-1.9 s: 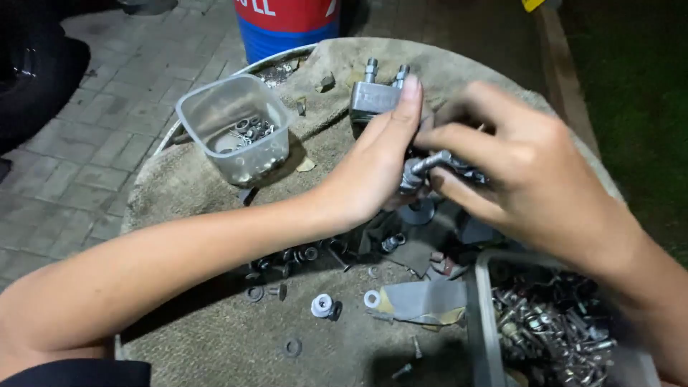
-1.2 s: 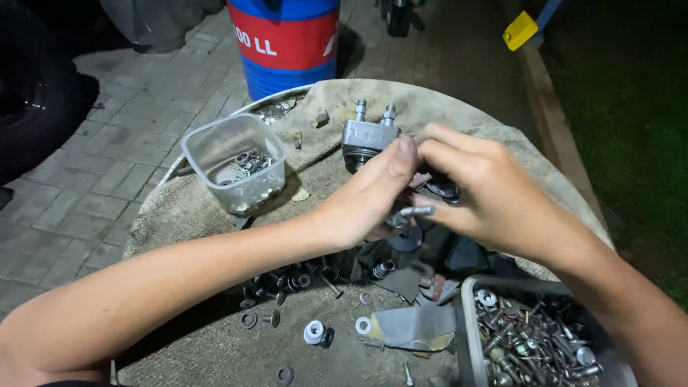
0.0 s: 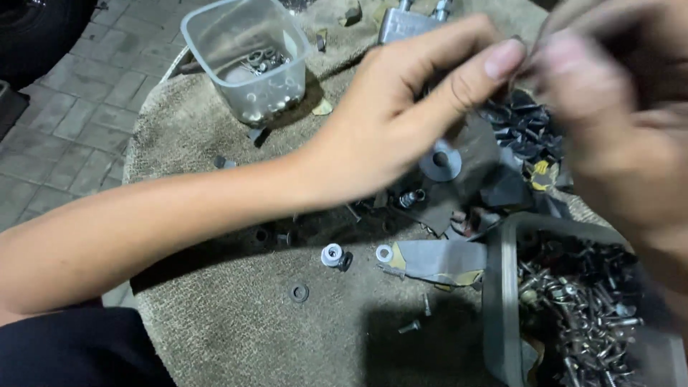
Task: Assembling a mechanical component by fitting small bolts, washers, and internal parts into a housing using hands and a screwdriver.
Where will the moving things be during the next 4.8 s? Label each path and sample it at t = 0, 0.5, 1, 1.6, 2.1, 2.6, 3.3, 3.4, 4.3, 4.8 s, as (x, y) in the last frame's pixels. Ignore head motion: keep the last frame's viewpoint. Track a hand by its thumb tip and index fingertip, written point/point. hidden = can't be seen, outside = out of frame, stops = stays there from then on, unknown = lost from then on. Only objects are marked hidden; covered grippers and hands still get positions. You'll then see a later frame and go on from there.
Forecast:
long bolt with stacked washers: hidden (409, 148) (390, 160) (392, 153) (390, 153) (383, 156) (397, 149) stops
small silver washer: (384, 254) hidden hidden hidden hidden (407, 124) (403, 136) stops
folded grey sandpaper with yellow corner: (439, 261) (439, 261) (439, 261) (401, 255) (414, 231) (404, 222) (404, 222) (404, 222) (404, 232) (461, 162)
left hand: (504, 66)/(518, 91) (448, 154)/(438, 131) (405, 173)/(409, 152) (404, 164)/(391, 146) (404, 163)/(389, 147) (399, 166)/(416, 147) (403, 157)/(426, 125) (400, 154)/(418, 123) (413, 159)/(399, 133) (407, 161)/(414, 117)
right hand: (463, 114)/(487, 121) (398, 266)/(417, 267) (424, 245)/(417, 246) (399, 264)/(395, 238) (404, 219)/(398, 214) (417, 118)/(411, 110) (421, 238)/(439, 232) (423, 241)/(432, 195) (432, 283)/(468, 249) (469, 184)/(501, 158)

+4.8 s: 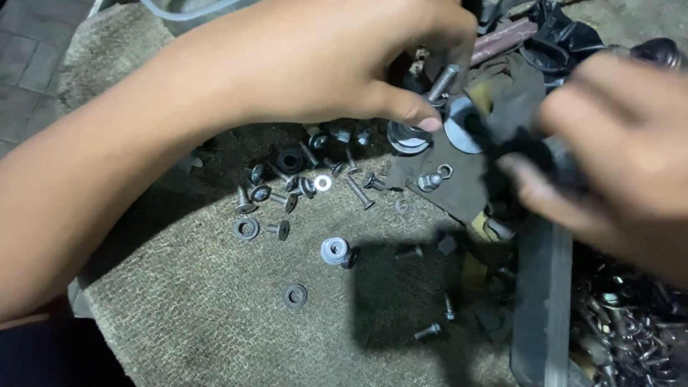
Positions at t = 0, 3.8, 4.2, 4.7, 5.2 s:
long bolt with stacked washers: (421, 116) (422, 136) (415, 122) (416, 105) (416, 113)
large flat steel washer: (467, 125) (467, 125) (467, 125) (470, 111) (448, 54)
left hand: (431, 134)/(444, 71) (438, 133)/(448, 104) (433, 124)/(427, 90) (423, 94)/(421, 56) (425, 95)/(401, 72)
right hand: (507, 161)/(557, 128) (590, 44)/(572, 20) (503, 112)/(478, 63) (498, 124)/(517, 102) (464, 94)/(471, 65)

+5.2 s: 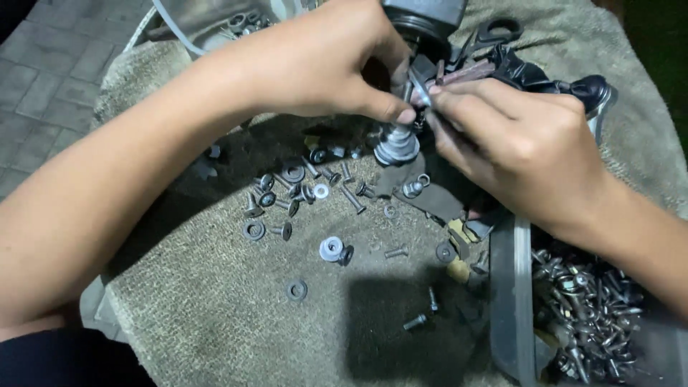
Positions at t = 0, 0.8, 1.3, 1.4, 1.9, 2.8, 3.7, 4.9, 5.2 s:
long bolt with stacked washers: (399, 134) (401, 153) (395, 155) (393, 155) (399, 148) (475, 13) outside outside (454, 11)
square metal pump housing with fittings: (421, 17) (421, 17) (421, 17) (421, 17) (421, 17) (421, 17) (439, 16) (429, 57) (435, 53)
large flat steel washer: (420, 88) (401, 114) (392, 138) (388, 139) (397, 132) outside outside outside outside
left hand: (406, 120)/(386, 102) (410, 152)/(408, 104) (408, 156)/(414, 117) (414, 122)/(404, 111) (395, 129)/(404, 126) outside outside outside outside
right hand: (437, 119)/(441, 97) (426, 152)/(425, 123) (422, 149)/(433, 142) (422, 155)/(431, 145) (444, 135)/(436, 115) (488, 58)/(504, 23) (451, 48)/outside (451, 94)/outside (451, 97)/outside

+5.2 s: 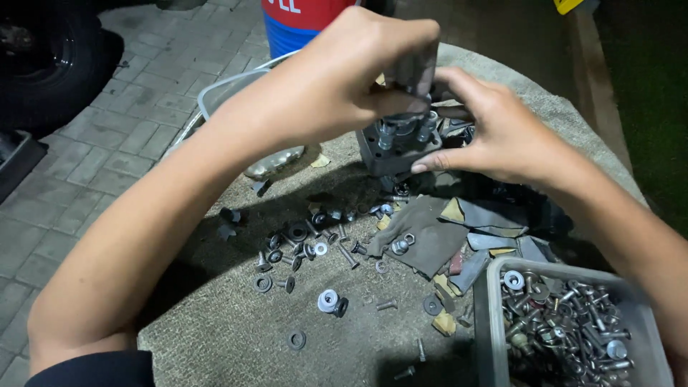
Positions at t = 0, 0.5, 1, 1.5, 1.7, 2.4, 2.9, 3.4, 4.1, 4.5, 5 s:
long bolt with stacked washers: (403, 120) (406, 121) (409, 120) (409, 118) (404, 109) (410, 115) (408, 112) (439, 54) (482, 77) (483, 74) (462, 82)
square metal pump housing with fittings: (399, 144) (400, 147) (400, 145) (401, 144) (402, 143) (401, 143) (400, 142) (411, 106) (419, 116) stops
large flat steel washer: (406, 110) (407, 110) (411, 107) (413, 104) (402, 93) (413, 100) (409, 97) (429, 20) (455, 69) (464, 62) (403, 31)
left hand: (413, 104)/(408, 78) (414, 105)/(417, 90) (412, 108)/(418, 87) (414, 98)/(420, 81) (404, 94)/(404, 74) (417, 99)/(422, 81) (418, 92)/(420, 78) (422, 11)/outside (465, 64)/(454, 48) (470, 100)/(494, 24) (413, 43)/(434, 29)
right hand: (419, 173)/(413, 76) (418, 174)/(417, 77) (418, 173)/(417, 78) (416, 174)/(418, 77) (417, 174)/(418, 77) (417, 174)/(420, 78) (416, 174)/(420, 76) (425, 103)/(429, 89) (450, 97)/(466, 61) (466, 92)/(466, 59) (454, 105)/(443, 78)

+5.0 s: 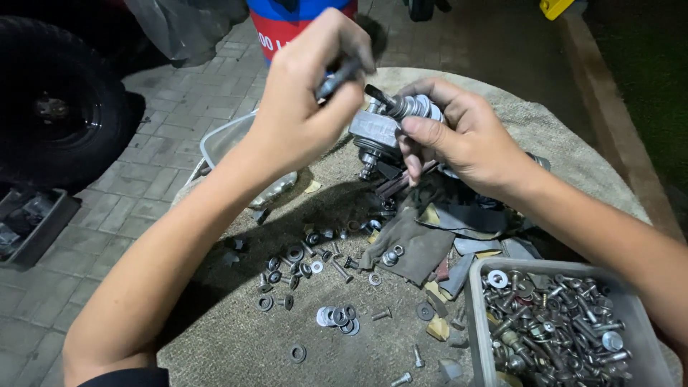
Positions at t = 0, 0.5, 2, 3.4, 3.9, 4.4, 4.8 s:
long bolt with stacked washers: (411, 108) (409, 118) (416, 105) hidden hidden (440, 113) (425, 108)
large flat steel washer: (339, 78) (354, 113) (347, 92) hidden hidden hidden hidden
small silver washer: hidden hidden (390, 99) hidden (385, 295) stops
left hand: (349, 86)/(362, 74) (394, 139)/(385, 98) (393, 108)/(370, 88) (375, 277)/(401, 290) unknown
right hand: (405, 127)/(397, 105) (401, 135)/(391, 127) (398, 121)/(402, 98) unknown

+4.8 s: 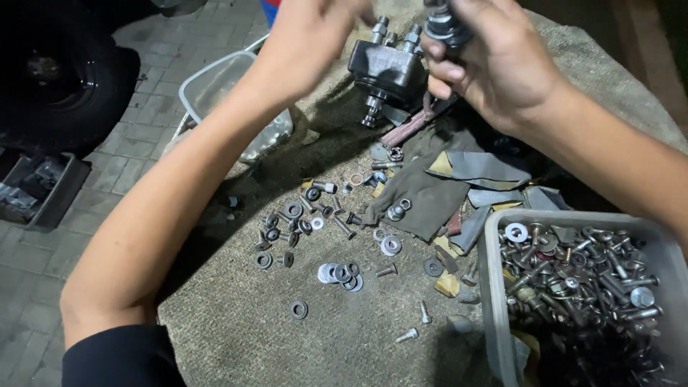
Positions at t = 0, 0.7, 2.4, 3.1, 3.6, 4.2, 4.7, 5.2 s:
long bolt with stacked washers: (443, 24) (425, 36) hidden (432, 76) (408, 83) (388, 66) (376, 55) (374, 52)
square metal pump housing with fittings: (386, 70) (386, 70) (408, 118) (402, 132) (391, 122) (390, 101) (379, 97) (368, 105)
large flat steel washer: hidden (413, 23) hidden (436, 67) (403, 85) (386, 60) (377, 48) (369, 49)
left hand: (367, 7)/(368, 19) outside (395, 140)/(394, 111) (404, 129)/(396, 96) (382, 113)/(402, 41) (367, 142)/(392, 11) (367, 140)/(394, 24) (371, 70)/(397, 40)
right hand: outside/(437, 16) (426, 16)/(416, 28) unknown

